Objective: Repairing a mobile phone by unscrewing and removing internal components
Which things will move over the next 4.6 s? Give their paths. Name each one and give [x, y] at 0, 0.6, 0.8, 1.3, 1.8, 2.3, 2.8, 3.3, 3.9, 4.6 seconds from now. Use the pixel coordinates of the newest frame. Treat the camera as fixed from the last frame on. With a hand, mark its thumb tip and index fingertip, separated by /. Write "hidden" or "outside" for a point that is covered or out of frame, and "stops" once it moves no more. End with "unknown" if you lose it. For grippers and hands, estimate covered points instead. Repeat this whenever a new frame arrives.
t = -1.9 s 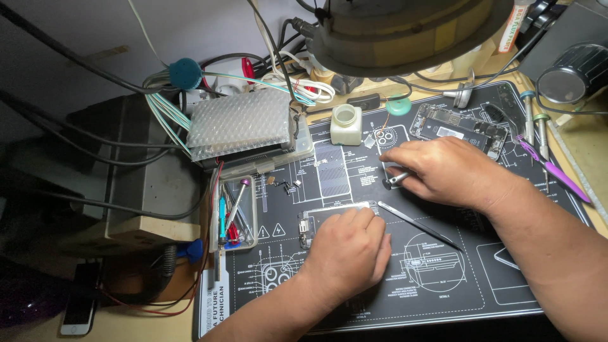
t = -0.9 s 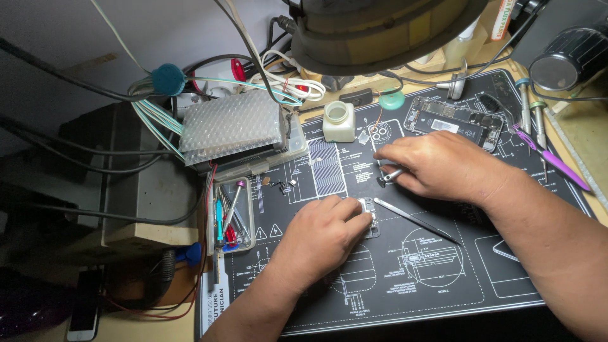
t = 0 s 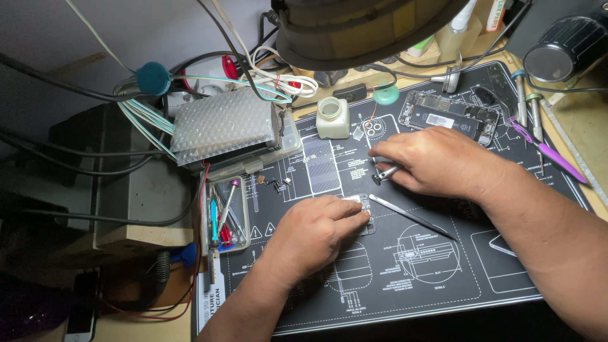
silver precision screwdriver: [389, 173] [389, 172] [388, 173] [388, 173] [389, 173] [390, 177] [393, 211] [401, 244] [405, 232] [394, 242]
left hand: [350, 220]/[364, 218] [358, 218]/[367, 220] [356, 218]/[370, 222] [358, 218]/[369, 226] [353, 216]/[362, 219] [358, 218]/[363, 218] [319, 213]/[337, 205] [319, 225]/[337, 215] [317, 221]/[333, 217] [320, 220]/[331, 218]
right hand: [386, 167]/[379, 155] [386, 167]/[379, 158] [386, 167]/[380, 158] [384, 168]/[382, 162] [386, 168]/[382, 160] [394, 174]/[388, 165] [403, 213]/[379, 215] [410, 247]/[374, 238] [416, 236]/[375, 227] [398, 239]/[383, 223]

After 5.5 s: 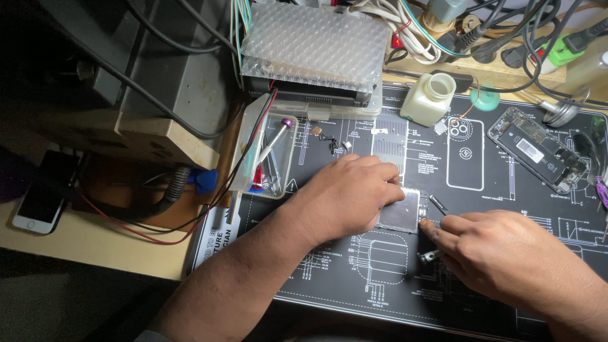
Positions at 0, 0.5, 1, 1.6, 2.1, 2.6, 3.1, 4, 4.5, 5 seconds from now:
silver precision screwdriver: [432, 256] [449, 250] [439, 253] [430, 252] [438, 249] [435, 249] [487, 186] [475, 180] stops
small silver metal bracket: [380, 131] [380, 131] [380, 131] [380, 131] [380, 131] [380, 131] [380, 131] [380, 131] [393, 152] [408, 176]
left hand: [373, 202]/[385, 205] [371, 203]/[385, 205] [374, 205]/[387, 205] [370, 203]/[385, 206] [366, 201]/[382, 205] [367, 203]/[382, 206] [402, 217]/[419, 222] [357, 136]/[374, 127] [367, 142]/[386, 125] [385, 128]/[403, 110]
right hand: [440, 253]/[425, 227] [458, 250]/[429, 223] [446, 248]/[423, 223] [436, 251]/[422, 233] [446, 249]/[421, 228] [443, 247]/[422, 230] [492, 194]/[474, 170] [484, 189]/[466, 170] stops

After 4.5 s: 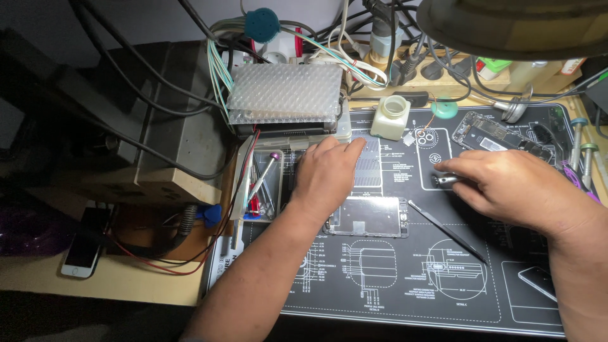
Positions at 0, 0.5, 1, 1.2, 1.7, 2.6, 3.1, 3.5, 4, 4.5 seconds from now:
small silver metal bracket: [369, 167] [384, 186] [400, 206] [407, 217] hidden hidden [408, 218] [408, 225] [410, 224] [410, 220]
left hand: [346, 161]/[360, 145] [355, 147]/[367, 130] [396, 210]/[405, 204] [401, 212]/[407, 209] [408, 210]/[407, 210] [401, 203]/[404, 199] [405, 218]/[406, 206] [408, 213]/[402, 212] [418, 234]/[404, 219] [418, 232]/[400, 217]

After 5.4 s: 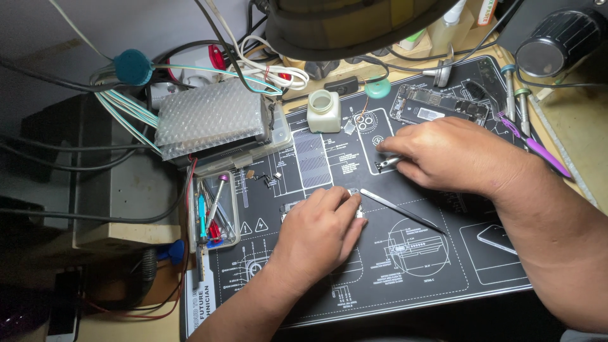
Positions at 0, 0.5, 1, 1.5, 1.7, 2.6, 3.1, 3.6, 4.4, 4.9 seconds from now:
silver precision screwdriver: [390, 161] [390, 162] [391, 161] [390, 162] [389, 163] [391, 163] [391, 163] [390, 163] [392, 192] [382, 229]
left hand: [363, 220]/[355, 201] [354, 201]/[345, 208] [364, 215]/[351, 212] [362, 217]/[354, 202] [365, 215]/[354, 205] [356, 206]/[352, 209] [362, 214]/[351, 219] [365, 214]/[351, 218] [352, 228]/[356, 212] [352, 226]/[346, 221]
right hand: [402, 165]/[383, 152] [402, 167]/[386, 155] [403, 165]/[385, 154] [403, 165]/[386, 154] [403, 165]/[385, 155] [404, 166]/[388, 156] [405, 166]/[387, 154] [404, 167]/[385, 154] [406, 194]/[379, 190] [390, 226]/[368, 224]

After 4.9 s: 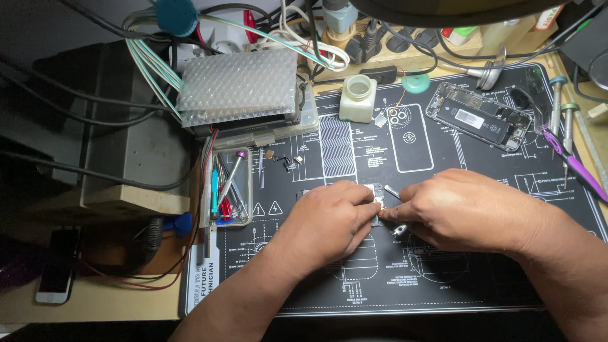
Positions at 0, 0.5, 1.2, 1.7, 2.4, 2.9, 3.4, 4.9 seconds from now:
silver precision screwdriver: [401, 230] [408, 218] [396, 212] [417, 204] [427, 214] [458, 143] [435, 140] [358, 164]
left hand: [373, 222]/[366, 216] [370, 220]/[377, 211] [367, 218]/[369, 214] [360, 215]/[364, 218] [357, 216]/[374, 207] [364, 221]/[373, 216] [375, 218]/[367, 220] [366, 223]/[364, 224]
right hand: [411, 228]/[386, 222] [423, 222]/[386, 208] [405, 214]/[389, 206] [425, 204]/[394, 190] [435, 214]/[414, 197] [445, 150]/[440, 149] [412, 155]/[411, 142] [354, 170]/[338, 152]

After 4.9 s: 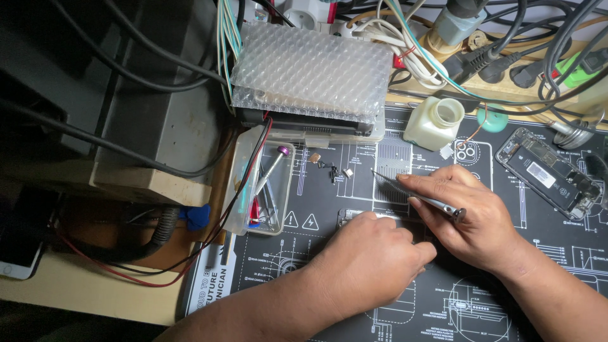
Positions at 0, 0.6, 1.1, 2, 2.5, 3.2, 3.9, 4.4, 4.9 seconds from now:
silver precision screwdriver: [424, 198] [473, 191] [535, 178] [493, 188] [497, 189] [499, 190] [471, 209] [465, 213] [463, 222]
left hand: [412, 261]/[410, 262] [421, 268]/[411, 262] [425, 258]/[417, 254] [442, 228]/[436, 227] [441, 226]/[436, 227] [440, 228]/[434, 225] [429, 263]/[432, 252] [437, 265]/[422, 260] [436, 265]/[423, 259]
right hand: [416, 202]/[404, 179] [466, 194]/[456, 183] [527, 178]/[523, 172] [494, 190]/[484, 188] [499, 192]/[486, 190] [502, 192]/[490, 191] [471, 224]/[463, 223] [463, 228]/[451, 219] [458, 238]/[452, 230]

